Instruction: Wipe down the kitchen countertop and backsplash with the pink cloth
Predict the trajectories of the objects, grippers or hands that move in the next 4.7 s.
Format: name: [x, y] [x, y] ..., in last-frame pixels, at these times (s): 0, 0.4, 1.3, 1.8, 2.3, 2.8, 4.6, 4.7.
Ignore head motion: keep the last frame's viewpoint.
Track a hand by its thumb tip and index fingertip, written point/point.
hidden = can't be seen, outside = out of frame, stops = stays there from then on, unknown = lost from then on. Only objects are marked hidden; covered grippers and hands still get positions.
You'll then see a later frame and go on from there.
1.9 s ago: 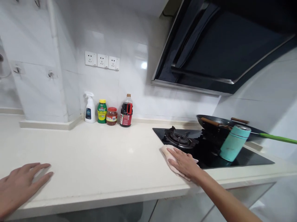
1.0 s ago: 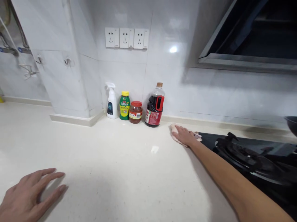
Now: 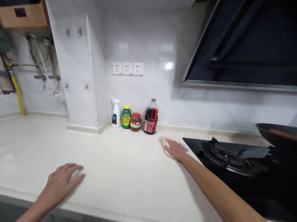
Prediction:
pink cloth: [171, 148] [192, 164] [162, 164] [100, 198] outside [173, 214] outside outside
right hand: [166, 146]/[166, 140] [182, 164]/[182, 153] [151, 161]/[155, 150] [81, 215]/[87, 183] outside/[229, 209] outside/[161, 206] unknown

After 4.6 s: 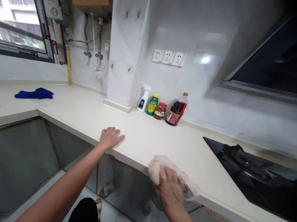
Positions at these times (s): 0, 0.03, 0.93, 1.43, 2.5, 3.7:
pink cloth: [163, 173] [163, 173] [120, 151] [181, 181] [234, 204] hidden
left hand: [124, 135]/[120, 133] [124, 135]/[120, 133] [119, 129]/[119, 130] [119, 130]/[118, 130] unknown

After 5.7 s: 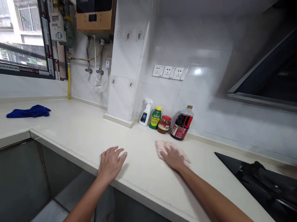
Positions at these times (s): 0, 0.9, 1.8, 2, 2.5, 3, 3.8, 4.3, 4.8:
pink cloth: hidden [152, 197] [211, 164] [221, 175] outside [185, 172] [146, 189] outside outside

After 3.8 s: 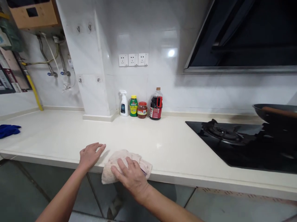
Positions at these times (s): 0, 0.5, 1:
pink cloth: [124, 166] [193, 173] [262, 183]
right hand: [121, 174]/[112, 169] [199, 187]/[187, 173] [260, 197]/[249, 175]

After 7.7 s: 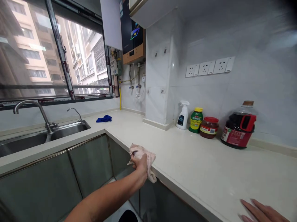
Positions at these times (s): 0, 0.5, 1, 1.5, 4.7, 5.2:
pink cloth: [143, 160] [202, 213] [189, 192] [163, 176] hidden hidden
left hand: [145, 154]/[133, 155] [197, 196]/[184, 192] unknown

